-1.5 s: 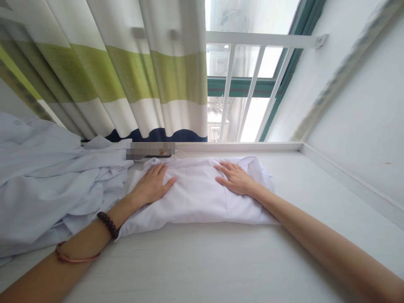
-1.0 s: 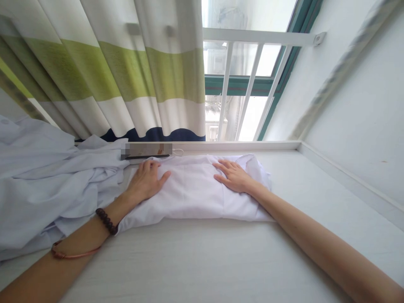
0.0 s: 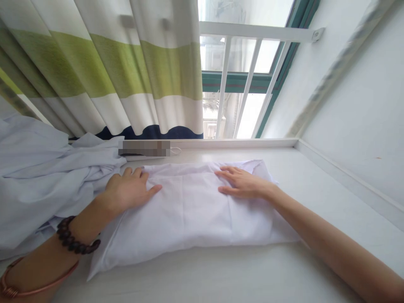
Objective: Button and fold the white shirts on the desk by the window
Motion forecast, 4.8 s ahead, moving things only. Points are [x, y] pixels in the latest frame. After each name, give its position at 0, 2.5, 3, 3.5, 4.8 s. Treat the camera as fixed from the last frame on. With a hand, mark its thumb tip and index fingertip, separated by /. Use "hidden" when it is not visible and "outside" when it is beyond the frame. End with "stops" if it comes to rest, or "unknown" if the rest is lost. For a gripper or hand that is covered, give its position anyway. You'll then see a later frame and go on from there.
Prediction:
partly folded white shirt: [196, 209] [206, 193] [206, 191] [207, 175] [212, 177]
left hand: [160, 183]/[147, 177] [132, 227]/[119, 230] [158, 203]/[148, 184] [160, 185]/[139, 192] [156, 197]/[163, 161]
right hand: [220, 187]/[217, 172] [287, 194]/[270, 190] [276, 175]/[264, 178] [269, 166]/[261, 167] [279, 175]/[265, 171]

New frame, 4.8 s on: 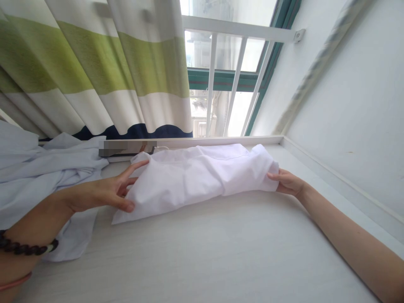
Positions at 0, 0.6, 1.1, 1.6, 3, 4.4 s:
partly folded white shirt: [199, 177] [197, 177] [198, 178] [197, 185] [189, 191] [191, 187]
left hand: [137, 201]/[147, 162] [129, 203]/[142, 161] [141, 178]/[132, 154] [144, 198]/[146, 164] [185, 171]/[183, 170] [183, 151]/[180, 156]
right hand: [264, 172]/[251, 168] [272, 165]/[263, 172] [271, 156]/[259, 161] [269, 176]/[262, 173] [207, 161]/[205, 161] [240, 141]/[244, 141]

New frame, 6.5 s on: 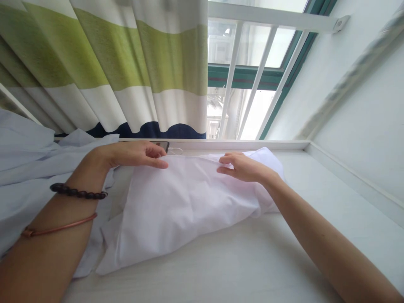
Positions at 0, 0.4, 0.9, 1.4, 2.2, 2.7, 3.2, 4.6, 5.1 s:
partly folded white shirt: [196, 195] [195, 198] [194, 196] [199, 199] [203, 200] [201, 199] [206, 189] [210, 194] [210, 198]
left hand: [167, 166]/[161, 168] [171, 161]/[171, 160] [167, 167]/[164, 169] [192, 166]/[190, 166] [202, 157]/[199, 162] [207, 164]/[202, 165] [206, 154]/[202, 155] [141, 231]/[164, 214] [154, 239]/[160, 223]
right hand: [218, 169]/[223, 172] [199, 170]/[197, 153] [218, 169]/[215, 162] [215, 172]/[210, 169] [215, 164]/[215, 161] [230, 157]/[230, 148] [261, 156]/[262, 156] [318, 205]/[286, 195] [310, 188]/[290, 189]

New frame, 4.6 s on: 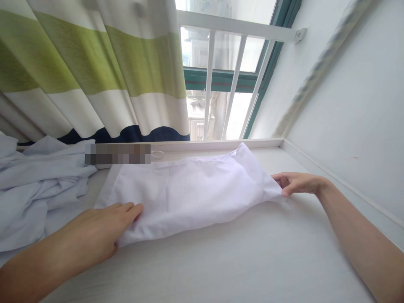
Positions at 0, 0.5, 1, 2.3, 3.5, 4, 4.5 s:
left hand: [112, 238]/[141, 219] [127, 245]/[134, 228] [119, 180]/[122, 164] [200, 168]/[195, 167] [201, 159]/[192, 166] [198, 155]/[185, 160] [196, 153]/[191, 157]
right hand: [281, 197]/[259, 189] [274, 181]/[261, 184] [259, 172]/[276, 181] [256, 166]/[258, 172] [251, 154]/[255, 160] [254, 149]/[257, 161] [258, 177]/[262, 172]

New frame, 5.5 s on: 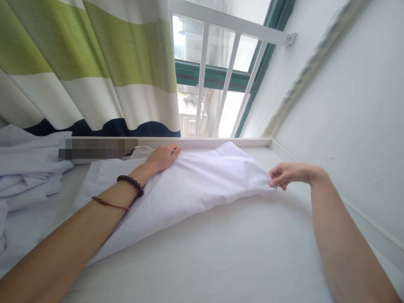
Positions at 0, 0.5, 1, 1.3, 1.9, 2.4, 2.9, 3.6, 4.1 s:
partly folded white shirt: [180, 187] [178, 188] [172, 196] [170, 200] [172, 227] [173, 229] [172, 227] [170, 229] [171, 219]
left hand: [181, 149]/[177, 155] [180, 149]/[177, 155] [161, 163]/[152, 168] [155, 188]/[158, 165] [155, 185]/[158, 179] [167, 191]/[169, 186] [168, 171]/[175, 177] [163, 177]/[162, 179] unknown
right hand: [269, 187]/[276, 187] [255, 173]/[246, 169] [186, 160]/[186, 150] [179, 172]/[185, 159] [187, 188]/[183, 182] [193, 182]/[192, 185] [183, 178]/[185, 177] [180, 170]/[189, 182] [192, 163]/[194, 170]

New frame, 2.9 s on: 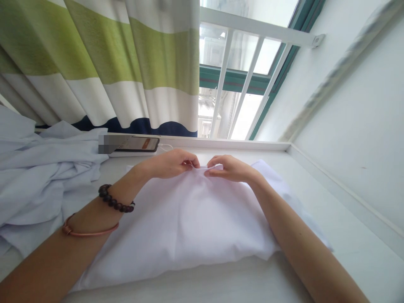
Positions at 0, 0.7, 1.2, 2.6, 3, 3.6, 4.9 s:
partly folded white shirt: [194, 219] [193, 219] [193, 211] [200, 198] [200, 200] [197, 200] [197, 191]
left hand: [192, 167]/[197, 173] [188, 172]/[185, 174] unknown
right hand: [206, 174]/[206, 173] [204, 166]/[210, 178] [213, 161]/[214, 168] [272, 161]/[270, 167] unknown

